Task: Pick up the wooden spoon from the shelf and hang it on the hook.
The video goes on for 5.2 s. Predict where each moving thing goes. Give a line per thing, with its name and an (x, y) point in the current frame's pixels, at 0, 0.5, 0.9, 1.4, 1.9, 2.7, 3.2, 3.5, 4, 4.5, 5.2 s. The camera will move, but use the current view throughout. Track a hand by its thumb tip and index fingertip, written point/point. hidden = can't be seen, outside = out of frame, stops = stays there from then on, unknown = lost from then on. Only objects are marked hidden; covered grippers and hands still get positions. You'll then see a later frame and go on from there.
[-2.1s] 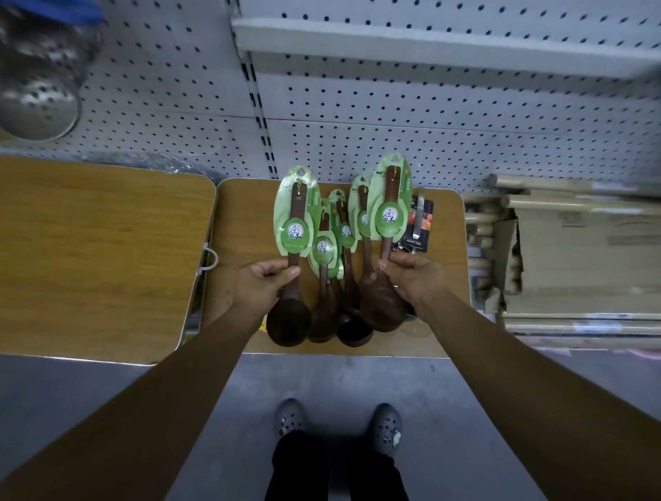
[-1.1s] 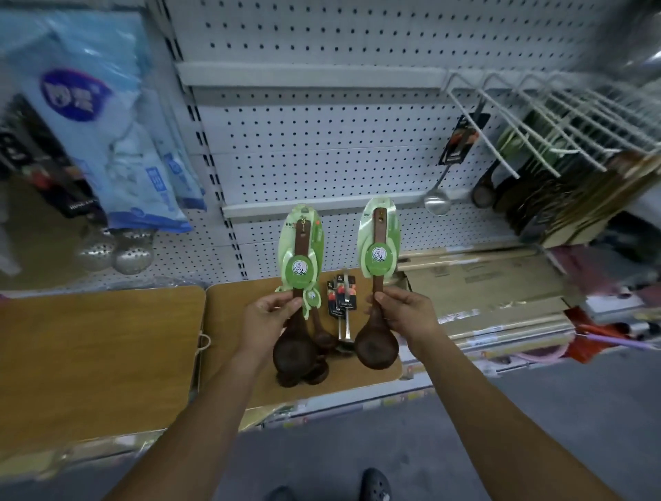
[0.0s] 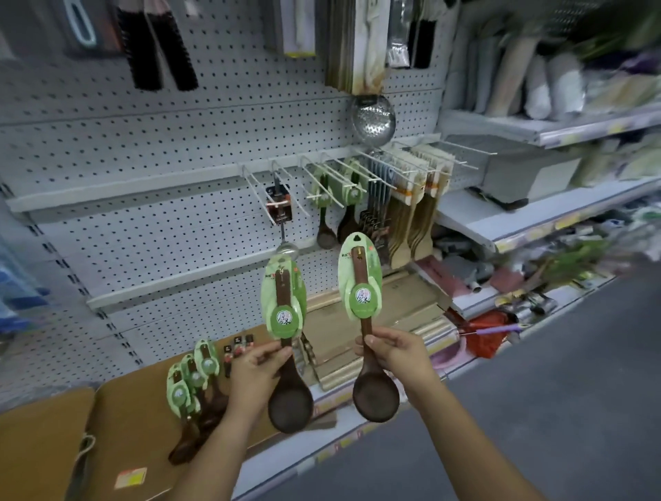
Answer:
dark wooden spoon with green card: (367, 326) (393, 298) (384, 262) (381, 247) (350, 216) (336, 201) stops
dark wooden spoon with green card: (286, 343) (326, 321) (335, 296) (351, 284) (343, 287) (348, 276) (360, 261) (365, 262) (372, 257) (372, 256) (369, 251)
left hand: (289, 352)/(284, 344) (332, 327)/(327, 319) (341, 299)/(336, 293) (360, 284)/(356, 279) (350, 288)/(347, 283) (354, 278)/(352, 271) (364, 265)/(361, 262) (369, 266)/(365, 264) (375, 262)/(373, 257) (374, 262)/(370, 259) (373, 255)/(369, 252)
right hand: (368, 342)/(365, 333) (393, 312)/(389, 306) (384, 275)/(381, 271) (383, 257)/(378, 257) (355, 226)/(351, 228) (351, 229)/(347, 231) (358, 219)/(353, 220) (361, 224)/(355, 222) (369, 218)/(364, 214) (371, 216)/(364, 212) (365, 211)/(361, 207)

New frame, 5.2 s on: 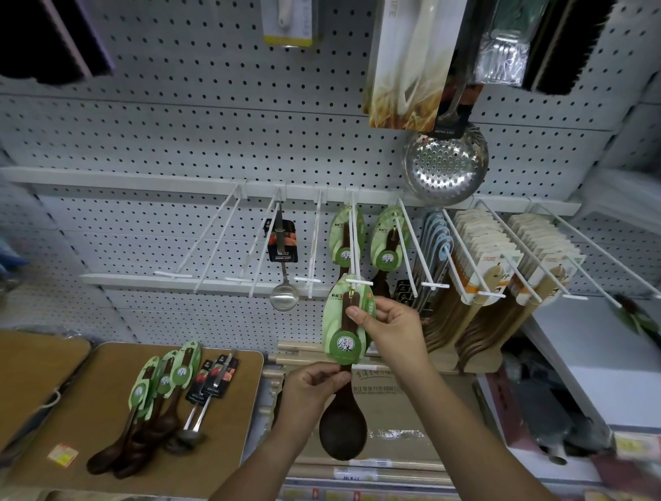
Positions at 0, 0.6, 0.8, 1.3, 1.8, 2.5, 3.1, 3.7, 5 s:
dark wooden spoon with green card: (346, 368) (341, 296) (343, 289) (348, 273) (344, 270) stops
left hand: (346, 378)/(346, 369) (341, 307)/(339, 301) (338, 301)/(339, 298) (329, 310)/(335, 303) (266, 332)/(257, 316) outside/(6, 473) outside (63, 476)/(53, 472) (117, 428)/(115, 426)
right hand: (350, 312)/(350, 301) (346, 244)/(346, 251) (348, 236)/(351, 253) (357, 258)/(360, 262) (327, 332)/(344, 316) (103, 488)/(136, 418) outside/(58, 450) (118, 463)/(144, 436) (160, 402)/(169, 404)

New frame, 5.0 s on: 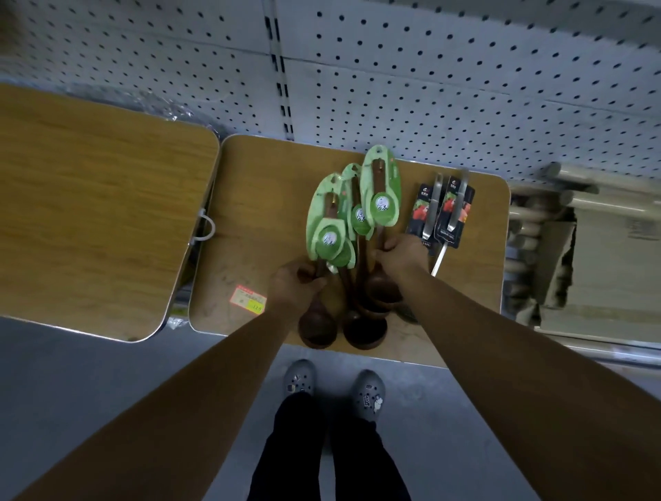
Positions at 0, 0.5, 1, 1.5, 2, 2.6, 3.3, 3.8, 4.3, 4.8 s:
dark wooden spoon with green card: (381, 230) (403, 219) (654, 422) outside hidden hidden hidden hidden hidden hidden
dark wooden spoon with green card: (323, 262) (303, 259) (418, 325) outside outside outside outside outside outside outside
left hand: (323, 282)/(315, 277) (302, 278)/(303, 268) (408, 377)/(415, 336) outside outside outside outside outside outside outside
right hand: (373, 249)/(382, 252) (398, 242)/(400, 240) (582, 427)/(576, 409) outside outside outside unknown

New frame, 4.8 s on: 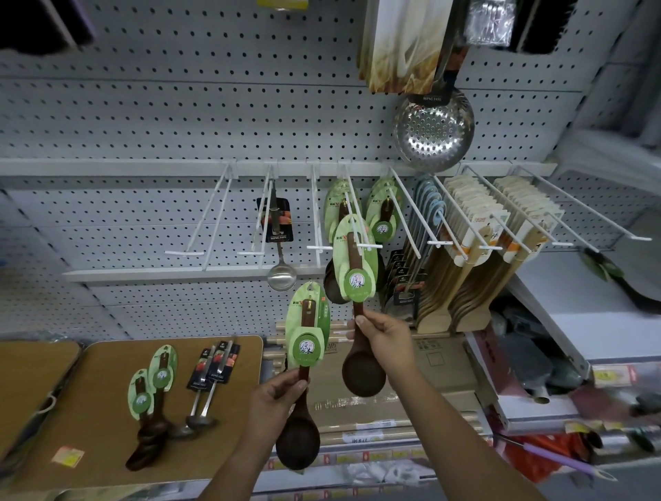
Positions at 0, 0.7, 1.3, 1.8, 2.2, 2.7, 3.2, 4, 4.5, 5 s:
dark wooden spoon with green card: (357, 306) (344, 258) (346, 255) (346, 255) (346, 255) (346, 255) (346, 255) hidden hidden hidden
dark wooden spoon with green card: (304, 372) (298, 392) (336, 387) (350, 391) (354, 369) (354, 350) (355, 328) (342, 265) stops
left hand: (304, 386)/(306, 372) (296, 407)/(302, 391) (333, 404)/(335, 390) (349, 405)/(350, 393) (353, 385)/(350, 370) (354, 365)/(351, 353) (357, 343)/(355, 334) (345, 277)/(339, 271) (318, 297)/(312, 294) (231, 359)/(204, 342)
right hand: (359, 321)/(352, 313) (349, 288)/(351, 292) (351, 324)/(352, 312) (362, 324)/(366, 311) (365, 302)/(367, 288) (363, 282)/(367, 269) (361, 262)/(367, 254) (353, 215)/(354, 211) (360, 251)/(369, 248) (301, 348)/(313, 318)

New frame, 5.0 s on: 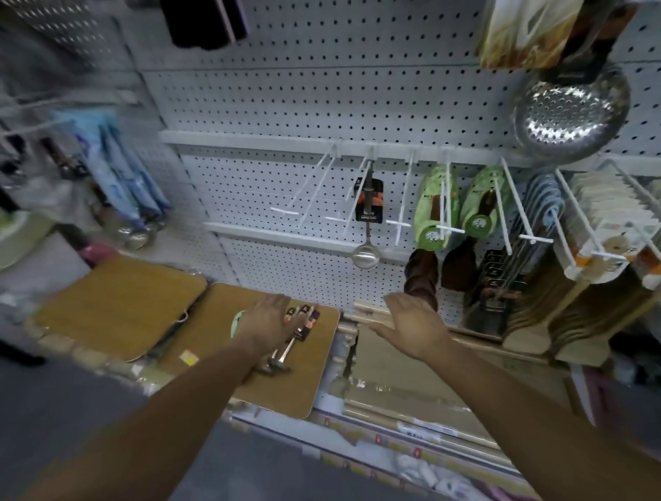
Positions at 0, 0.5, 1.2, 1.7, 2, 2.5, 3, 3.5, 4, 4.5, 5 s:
dark wooden spoon with green card: (252, 332) (252, 332) (252, 332) (252, 332) (253, 330) (244, 327) (219, 311) (217, 311) (258, 368) (329, 401) (382, 355)
dark wooden spoon with green card: (239, 347) (239, 347) (239, 347) (239, 347) (240, 345) (221, 346) (195, 327) (198, 317) (237, 356) (301, 379) (341, 359)
left hand: (306, 312)/(288, 293) (215, 328)/(209, 311) (210, 345)/(204, 337) (233, 345)/(228, 344) (240, 341)/(232, 338) (221, 344)/(217, 340) (191, 328)/(194, 324) (191, 316)/(201, 305) (235, 358)/(238, 339) (299, 379)/(305, 362) (342, 357)/(345, 340)
right hand: (367, 318)/(385, 297) (267, 337)/(290, 314) (234, 347)/(257, 339) (248, 337)/(261, 333) (245, 333)/(259, 332) (240, 334)/(247, 333) (217, 323)/(226, 323) (226, 327)/(237, 323) (284, 381)/(289, 374) (354, 398)/(358, 391) (402, 361)/(403, 352)

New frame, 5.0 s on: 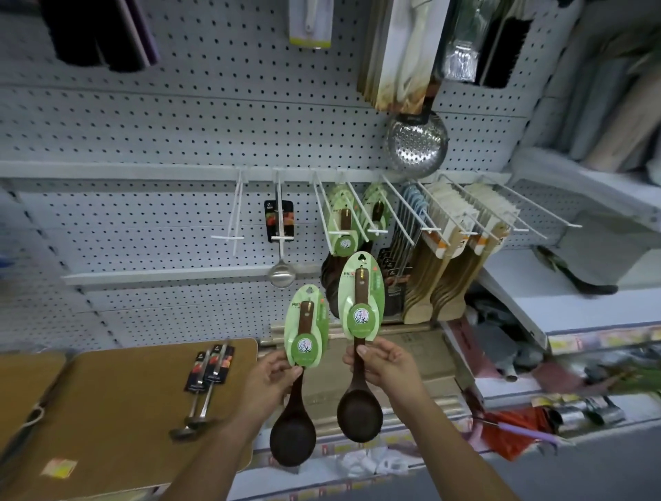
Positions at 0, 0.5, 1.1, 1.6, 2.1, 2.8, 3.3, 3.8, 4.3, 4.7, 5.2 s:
dark wooden spoon with green card: (359, 344) (384, 319) (385, 303) (360, 254) (365, 251) (365, 251) (365, 251) (365, 251) hidden hidden hidden
dark wooden spoon with green card: (299, 373) (319, 366) (323, 360) (320, 359) (331, 358) (371, 346) (367, 334) (363, 319) (351, 287) (350, 272) (350, 271)
left hand: (302, 369)/(299, 354) (321, 363)/(318, 349) (325, 357)/(324, 343) (320, 357)/(320, 344) (331, 356)/(330, 341) (371, 344)/(364, 333) (365, 332)/(359, 321) (362, 318)/(357, 307) (351, 285)/(348, 278) (348, 273)/(343, 268) (323, 285)/(307, 278)
right hand: (358, 351)/(356, 344) (369, 328)/(364, 321) (368, 316)/(363, 309) (348, 269)/(345, 266) (356, 288)/(356, 282) (380, 287)/(379, 278) (376, 275)/(373, 268) (365, 261)/(363, 258) (352, 242)/(354, 242) (349, 231)/(357, 244) (371, 264)/(384, 262)

